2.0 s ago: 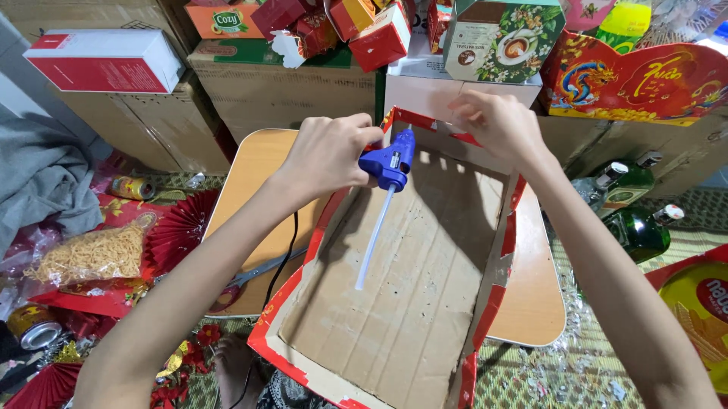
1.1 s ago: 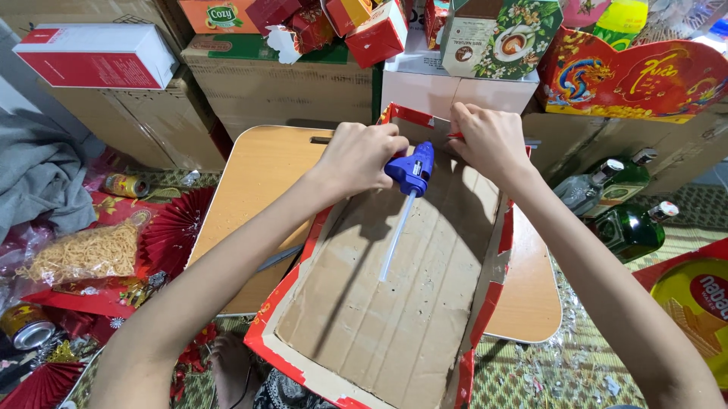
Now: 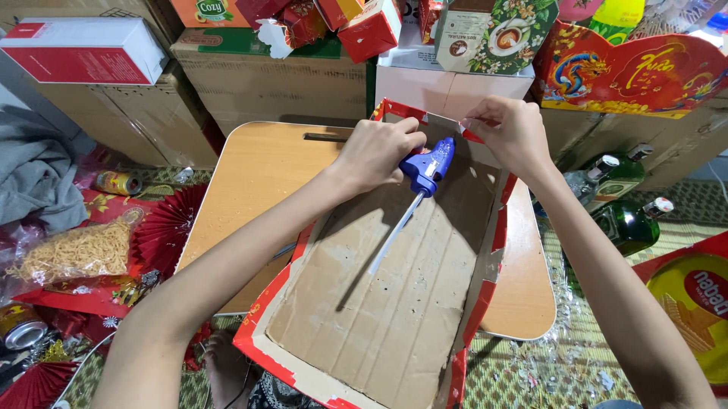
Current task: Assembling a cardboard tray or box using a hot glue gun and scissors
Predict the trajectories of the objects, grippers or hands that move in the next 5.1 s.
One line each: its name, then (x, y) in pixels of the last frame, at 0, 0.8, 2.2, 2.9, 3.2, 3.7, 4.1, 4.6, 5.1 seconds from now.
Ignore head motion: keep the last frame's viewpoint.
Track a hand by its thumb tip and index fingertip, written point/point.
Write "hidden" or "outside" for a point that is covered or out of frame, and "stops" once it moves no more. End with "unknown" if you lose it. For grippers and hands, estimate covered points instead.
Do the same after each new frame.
blue hot glue gun: (433, 166) (428, 160) (392, 173) (377, 179) (379, 181) (376, 184) (364, 181) (264, 174) (240, 217)
red-edged cardboard tray: (382, 267) (384, 267) (389, 269) (387, 270) (387, 269) (389, 267) (387, 267) (388, 269) (402, 262)
left hand: (393, 166)/(410, 147) (382, 155)/(405, 146) (343, 175)/(365, 156) (342, 191)/(351, 163) (343, 193)/(351, 166) (337, 191)/(348, 170) (331, 197)/(339, 172) (278, 208)/(250, 173) (255, 247)/(244, 221)
right hand: (470, 126)/(468, 119) (471, 126)/(470, 117) (453, 134)/(458, 129) (446, 139)/(458, 128) (449, 132)/(455, 127) (468, 143)/(474, 129) (472, 140)/(481, 116) (404, 128)/(398, 104) (417, 126)/(422, 115)

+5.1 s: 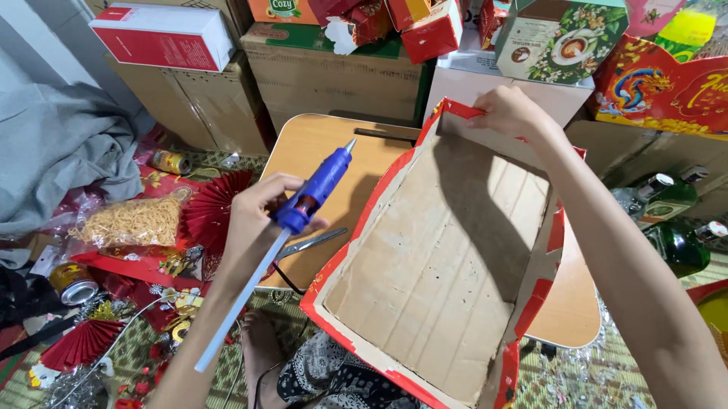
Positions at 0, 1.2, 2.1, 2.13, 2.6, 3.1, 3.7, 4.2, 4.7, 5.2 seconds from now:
blue hot glue gun: (315, 191) (284, 277) (283, 266) (283, 265) (282, 266) (283, 265) (284, 266) (284, 266) (280, 277) (282, 298)
left hand: (326, 220)/(317, 195) (324, 289)/(297, 277) (315, 276)/(299, 267) (314, 276)/(299, 267) (313, 278)/(300, 270) (312, 277)/(301, 264) (312, 278)/(303, 262) (310, 277)/(302, 264) (306, 289)/(302, 269) (321, 305)/(293, 285)
right hand: (469, 128)/(474, 118) (525, 144)/(530, 134) (524, 139)/(530, 137) (525, 139)/(530, 138) (523, 146)/(534, 139) (528, 163)/(534, 126) (527, 157)/(524, 158) (641, 128)/(621, 136) (522, 140)/(522, 126) (500, 136)/(501, 117)

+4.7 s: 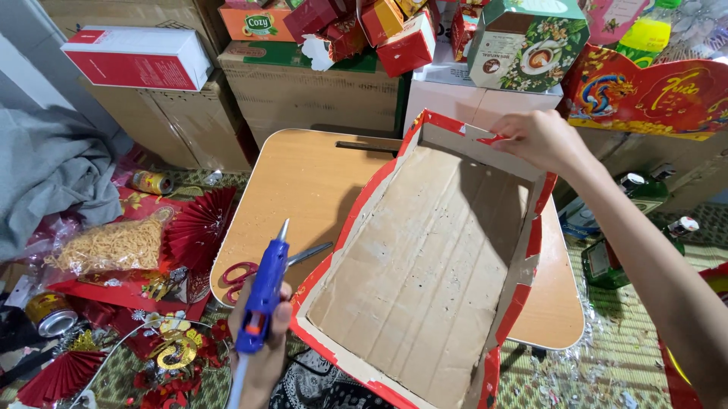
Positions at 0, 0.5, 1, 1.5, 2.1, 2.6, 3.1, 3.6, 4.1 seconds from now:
blue hot glue gun: (264, 295) (268, 317) (278, 180) (256, 192) (332, 302) (288, 193) (249, 317) (249, 257) (250, 156)
red-edged cardboard tray: (421, 267) (420, 269) (443, 227) (451, 242) (451, 247) (424, 247) (419, 251) (417, 234) (407, 233)
left hand: (291, 306)/(287, 286) (308, 321)/(279, 303) (299, 189)/(299, 182) (288, 200)/(280, 199) (370, 293)/(349, 284) (318, 209)/(304, 194) (294, 313)/(270, 308) (280, 268)/(277, 253) (270, 162)/(270, 172)
right hand: (498, 146)/(497, 133) (477, 143)/(477, 125) (568, 177)/(566, 143) (598, 216)/(604, 181) (449, 165)/(439, 162) (527, 229)/(515, 204) (561, 141)/(570, 128) (541, 164)/(539, 164) (571, 234)/(572, 224)

